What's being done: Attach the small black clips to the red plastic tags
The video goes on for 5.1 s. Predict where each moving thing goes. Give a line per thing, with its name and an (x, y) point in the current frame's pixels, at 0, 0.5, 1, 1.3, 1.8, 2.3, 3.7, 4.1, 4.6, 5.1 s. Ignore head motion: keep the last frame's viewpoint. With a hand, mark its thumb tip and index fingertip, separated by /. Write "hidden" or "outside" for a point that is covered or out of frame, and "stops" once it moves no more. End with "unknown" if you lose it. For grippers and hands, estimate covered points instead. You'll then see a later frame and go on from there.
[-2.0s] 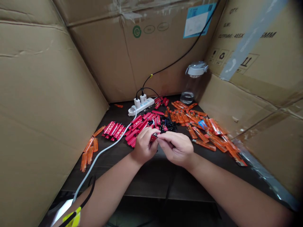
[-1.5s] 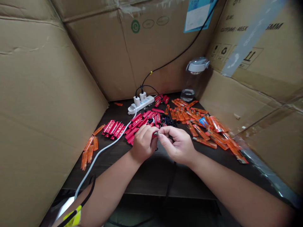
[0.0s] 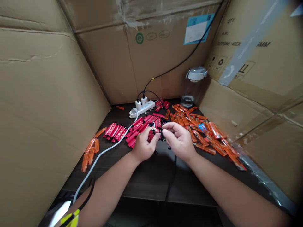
red plastic tag: (151, 135) (149, 138) (151, 132) (153, 131) (154, 131) (155, 133) (149, 135) (147, 135) (145, 135) (142, 135)
left hand: (159, 134)/(158, 134) (153, 129)/(153, 133) (158, 130)/(152, 129) (159, 131)/(154, 129) (161, 133)/(156, 131) (162, 135)/(157, 131) (154, 132)/(148, 141) (152, 130)/(146, 139) (150, 126)/(146, 137) (146, 123)/(145, 134)
right hand: (164, 131)/(163, 129) (162, 130)/(163, 123) (160, 131)/(161, 124) (162, 130)/(160, 125) (161, 131)/(162, 128) (162, 132)/(162, 131) (165, 127)/(161, 125) (164, 124)/(164, 126) (164, 133)/(164, 135) (180, 146)/(185, 146)

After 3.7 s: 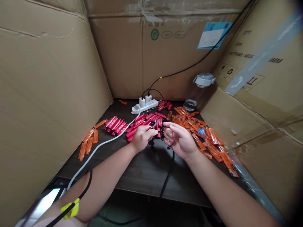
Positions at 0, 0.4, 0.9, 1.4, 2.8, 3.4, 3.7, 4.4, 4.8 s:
red plastic tag: (151, 132) (150, 132) (148, 132) (146, 131) (153, 134) (154, 135) (155, 135) stops
small black clip: hidden hidden hidden (178, 146) (167, 128) (164, 129) (162, 129) (160, 130) (159, 129)
left hand: (157, 130)/(150, 137) (157, 127)/(149, 135) (155, 123)/(149, 134) (151, 120)/(149, 131) (156, 122)/(160, 134) (157, 123)/(160, 135) (159, 124)/(161, 136) stops
right hand: (170, 126)/(165, 124) (168, 124)/(167, 126) (166, 133)/(165, 135) (180, 147)/(184, 148) (169, 130)/(167, 125) (167, 131)/(166, 126) (163, 131)/(165, 127) (161, 133)/(160, 131) (159, 134)/(157, 132)

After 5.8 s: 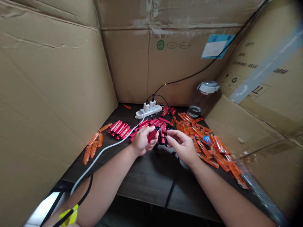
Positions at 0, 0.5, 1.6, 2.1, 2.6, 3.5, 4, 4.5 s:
red plastic tag: hidden hidden hidden (144, 116) (140, 117) (146, 125) (155, 130) (154, 131)
left hand: (154, 126)/(156, 137) (130, 122)/(128, 124) (141, 128)/(142, 128) (142, 120)/(142, 115) (145, 119)/(141, 118) (154, 126)/(151, 128) (164, 135)/(160, 137) (166, 135)/(162, 137)
right hand: (167, 137)/(166, 133) (166, 137)/(165, 134) (165, 140)/(163, 139) (164, 143)/(161, 141) (163, 132)/(160, 129) (160, 128)/(161, 128) (162, 138)/(164, 135) (165, 135)/(164, 132)

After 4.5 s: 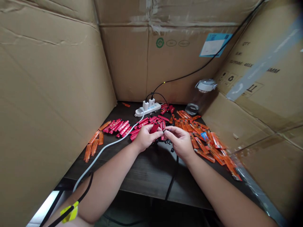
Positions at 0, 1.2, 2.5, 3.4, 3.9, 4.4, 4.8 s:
red plastic tag: (154, 129) (155, 132) (158, 131) (159, 132) (164, 131) stops
left hand: (166, 132)/(162, 134) (162, 131)/(163, 128) (164, 129)/(164, 129) (163, 130)/(164, 129) (164, 132)/(167, 130) (165, 133)/(171, 131) (165, 134)/(170, 130)
right hand: (165, 132)/(164, 130) (167, 128)/(170, 126) (167, 129)/(169, 127) (168, 130)/(168, 133) (171, 131)/(170, 134) stops

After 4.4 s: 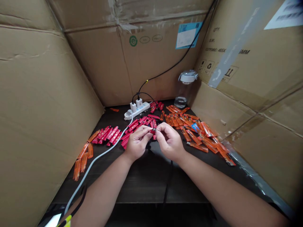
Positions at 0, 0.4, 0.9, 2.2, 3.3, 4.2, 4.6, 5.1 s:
red plastic tag: (151, 132) (151, 132) (151, 132) (151, 132) (151, 132) (134, 129) stops
left hand: (152, 134)/(157, 130) (152, 134)/(157, 130) (152, 134)/(157, 130) (152, 135)/(158, 131) (152, 133)/(156, 130) (136, 122)/(136, 123) stops
right hand: (157, 132)/(157, 136) (157, 132)/(157, 136) (157, 132)/(157, 137) (154, 131)/(157, 137) (156, 130)/(157, 132) (150, 150)/(152, 151) stops

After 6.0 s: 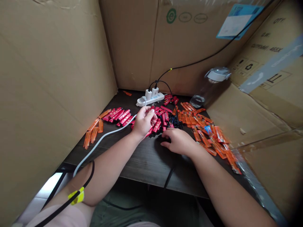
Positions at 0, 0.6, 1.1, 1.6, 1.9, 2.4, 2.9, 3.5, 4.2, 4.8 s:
red plastic tag: (150, 115) (151, 114) (152, 116) (151, 115) (152, 114) (153, 115) (159, 119) (160, 122) (159, 123) (161, 125)
small black clip: hidden hidden hidden hidden hidden (176, 140) (169, 129) (171, 126) (168, 121) (166, 122)
left hand: (155, 109)/(153, 110) (160, 113)/(156, 112) (162, 114)/(156, 113) (160, 114)/(156, 112) (160, 114)/(156, 113) (160, 115)/(157, 114) (168, 121)/(163, 118) (171, 123)/(168, 125) (171, 124)/(172, 119) (163, 126)/(171, 117)
right hand: (162, 144)/(163, 139) (163, 141)/(163, 142) (169, 122)/(170, 121) (160, 134)/(161, 135) (172, 129)/(172, 131) (176, 145)/(174, 140) (170, 133)/(168, 128) (167, 128)/(166, 123) (171, 122)/(167, 119) (168, 128)/(166, 123)

